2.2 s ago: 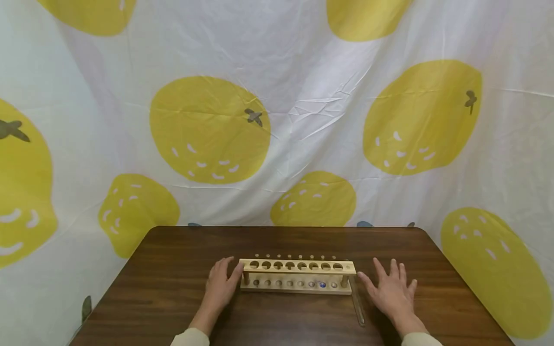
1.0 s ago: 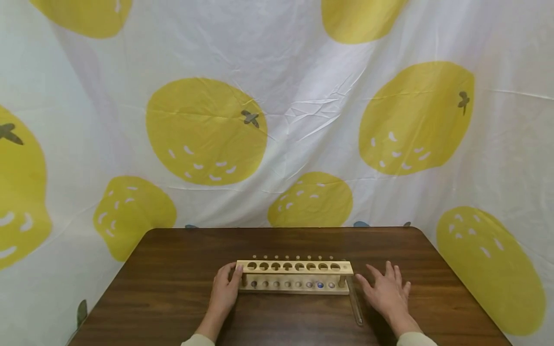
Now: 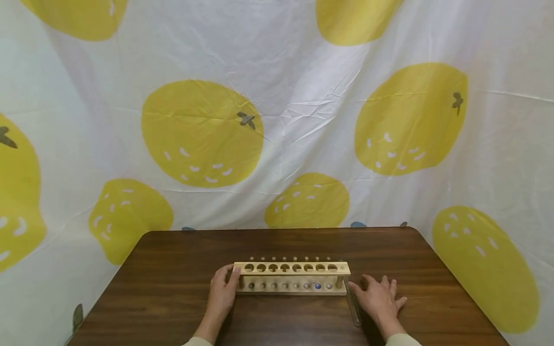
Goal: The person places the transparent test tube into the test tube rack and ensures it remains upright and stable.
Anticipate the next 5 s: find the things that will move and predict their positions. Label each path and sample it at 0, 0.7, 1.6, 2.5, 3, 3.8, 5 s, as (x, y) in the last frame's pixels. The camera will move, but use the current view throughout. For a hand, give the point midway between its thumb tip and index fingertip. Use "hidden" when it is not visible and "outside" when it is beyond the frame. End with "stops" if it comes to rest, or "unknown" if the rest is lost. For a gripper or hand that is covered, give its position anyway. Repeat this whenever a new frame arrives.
transparent test tube: (351, 302) (357, 291) (362, 286) (365, 282) (369, 272) (370, 263) (370, 244)
right hand: (354, 272) (353, 278) (359, 282) (364, 278) (367, 267) (367, 257) (366, 236)

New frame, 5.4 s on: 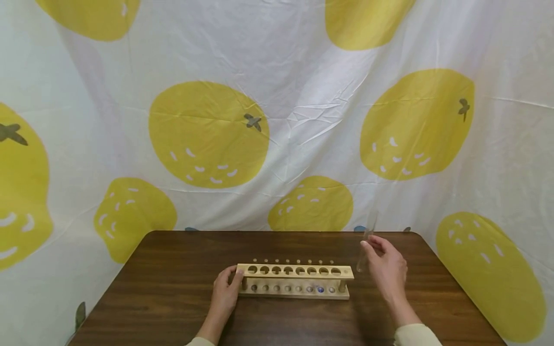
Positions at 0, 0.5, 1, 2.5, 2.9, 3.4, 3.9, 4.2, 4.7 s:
transparent test tube: (367, 241) (357, 236) (350, 238) (342, 255) (342, 258) (339, 263) stops
right hand: (364, 234) (355, 231) (348, 232) (339, 249) (340, 253) (338, 259) stops

